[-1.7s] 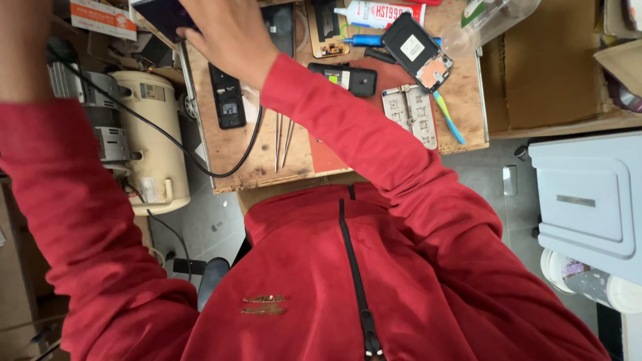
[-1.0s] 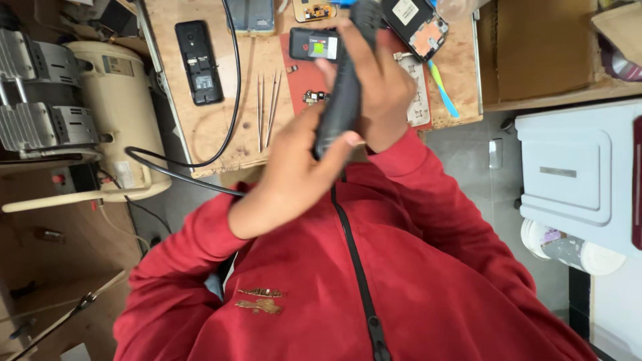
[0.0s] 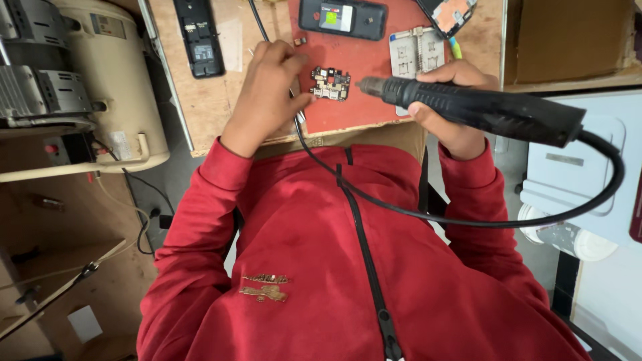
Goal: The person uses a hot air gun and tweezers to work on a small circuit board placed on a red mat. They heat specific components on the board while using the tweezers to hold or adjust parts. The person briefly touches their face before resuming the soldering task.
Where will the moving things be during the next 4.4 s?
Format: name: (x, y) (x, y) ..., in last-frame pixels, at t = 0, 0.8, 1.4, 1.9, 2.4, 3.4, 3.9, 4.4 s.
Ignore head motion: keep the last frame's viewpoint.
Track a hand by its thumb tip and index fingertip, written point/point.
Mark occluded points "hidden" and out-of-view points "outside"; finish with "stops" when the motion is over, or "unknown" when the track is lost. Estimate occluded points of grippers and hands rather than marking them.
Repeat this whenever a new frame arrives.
black hot air gun: (476, 108) (481, 108) (478, 109) (470, 112) (469, 109) (465, 108) (458, 110) (459, 102)
metal tweezers: hidden hidden (289, 98) (298, 98) (273, 62) (287, 85) (290, 87) (294, 84)
left hand: (308, 99)/(305, 63) (306, 97)/(304, 86) (281, 99)/(281, 87) (297, 104)/(305, 97) (259, 58)/(253, 51) (296, 90)/(298, 86) (301, 89)/(300, 84) (305, 86)/(303, 80)
right hand: (414, 106)/(426, 85) (418, 104)/(431, 82) (417, 103)/(431, 80) (411, 105)/(425, 83) (409, 105)/(424, 82) (408, 103)/(422, 80) (401, 108)/(413, 82) (400, 101)/(411, 81)

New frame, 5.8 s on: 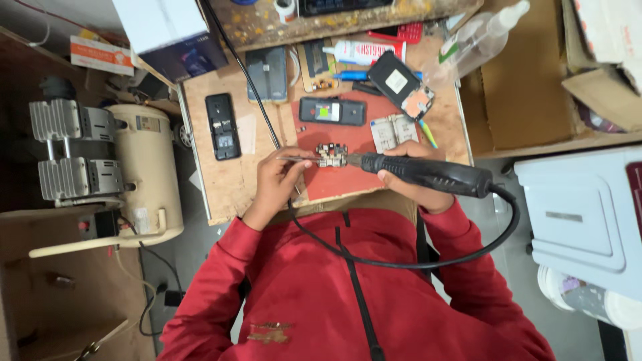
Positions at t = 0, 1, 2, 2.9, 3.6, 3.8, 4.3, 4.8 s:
black hot air gun: (423, 172) (413, 162) (415, 162) (426, 160) (419, 159) (417, 160) (414, 160) (404, 163)
metal tweezers: (298, 158) (299, 141) (291, 140) stops
left hand: (308, 162)/(307, 156) (309, 143)/(307, 137) (299, 142)/(296, 135) (293, 143)/(290, 136) (297, 143)/(294, 136) stops
right hand: (382, 172)/(387, 156) (375, 163)/(382, 146) (377, 162)/(384, 146) (386, 161)/(390, 144) (381, 161)/(386, 144) (380, 161)/(386, 145) (378, 163)/(381, 147) (369, 171)/(371, 151)

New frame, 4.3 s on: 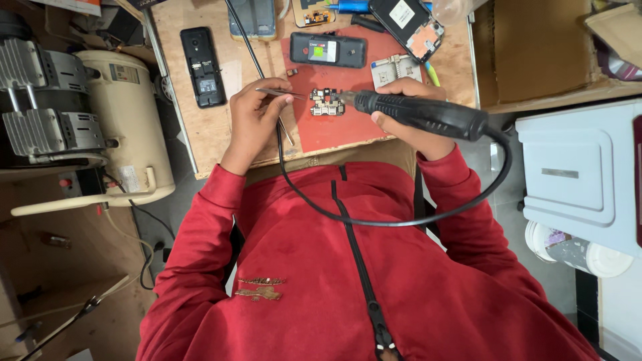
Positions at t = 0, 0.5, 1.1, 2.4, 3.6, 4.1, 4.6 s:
black hot air gun: (417, 112) (406, 116) (389, 121) (418, 110) (428, 109) stops
right hand: (377, 116)/(382, 98) (368, 124)/(370, 102) (355, 130)/(356, 108) (379, 110)/(383, 91) (386, 110)/(391, 90) stops

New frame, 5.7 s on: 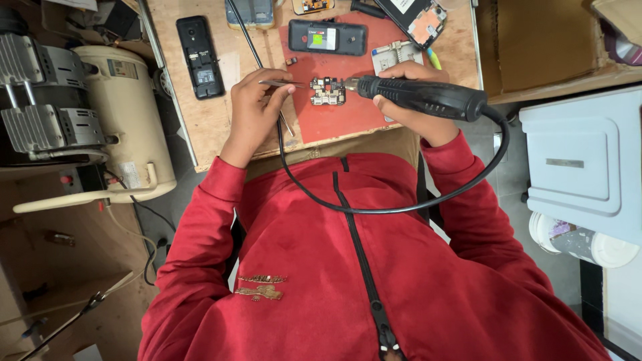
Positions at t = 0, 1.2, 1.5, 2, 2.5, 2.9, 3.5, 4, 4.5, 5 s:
black hot air gun: (417, 96) (433, 95) (435, 95) (435, 95) (434, 95) (432, 97) (429, 99) stops
metal tweezers: (284, 84) (310, 83) (314, 84) (310, 84) (311, 84) (309, 82) (298, 85) (304, 89) stops
left hand: (292, 87)/(288, 79) (316, 90)/(314, 78) (320, 88)/(317, 79) (318, 87)/(316, 81) (319, 87)/(317, 82) (315, 84)/(314, 80) (306, 90)/(305, 82) (312, 94)/(311, 85) stops
right hand: (379, 99)/(384, 82) (390, 97)/(395, 78) (392, 97)/(397, 80) (391, 97)/(397, 80) (390, 97)/(394, 79) (389, 99)/(394, 81) (388, 104)/(390, 84) stops

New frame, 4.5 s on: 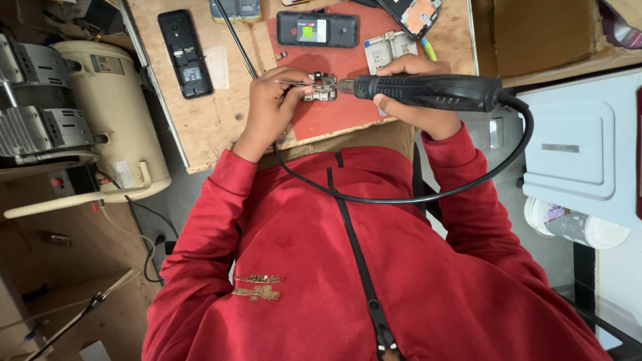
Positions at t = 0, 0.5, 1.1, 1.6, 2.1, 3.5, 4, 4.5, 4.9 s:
black hot air gun: (421, 90) (422, 90) (423, 90) (421, 91) (421, 91) (401, 93) (401, 93) (408, 93) (415, 89)
metal tweezers: (298, 84) (299, 83) (297, 84) (297, 82) (298, 82) (272, 65) (267, 63) (279, 68) (282, 71)
left hand: (305, 88)/(307, 82) (303, 88)/(305, 80) (301, 89)/(303, 81) (303, 87)/(304, 81) (303, 86)/(304, 80) (280, 66)/(275, 64) (277, 66)/(271, 61) (290, 73)/(284, 66) (293, 77)/(287, 69)
right hand: (380, 98)/(381, 80) (381, 97)/(383, 77) (381, 97)/(385, 77) (380, 97)/(383, 77) (379, 98)/(382, 80) (362, 97)/(368, 72) (361, 94)/(374, 71) (370, 94)/(383, 75) (376, 92)/(387, 74)

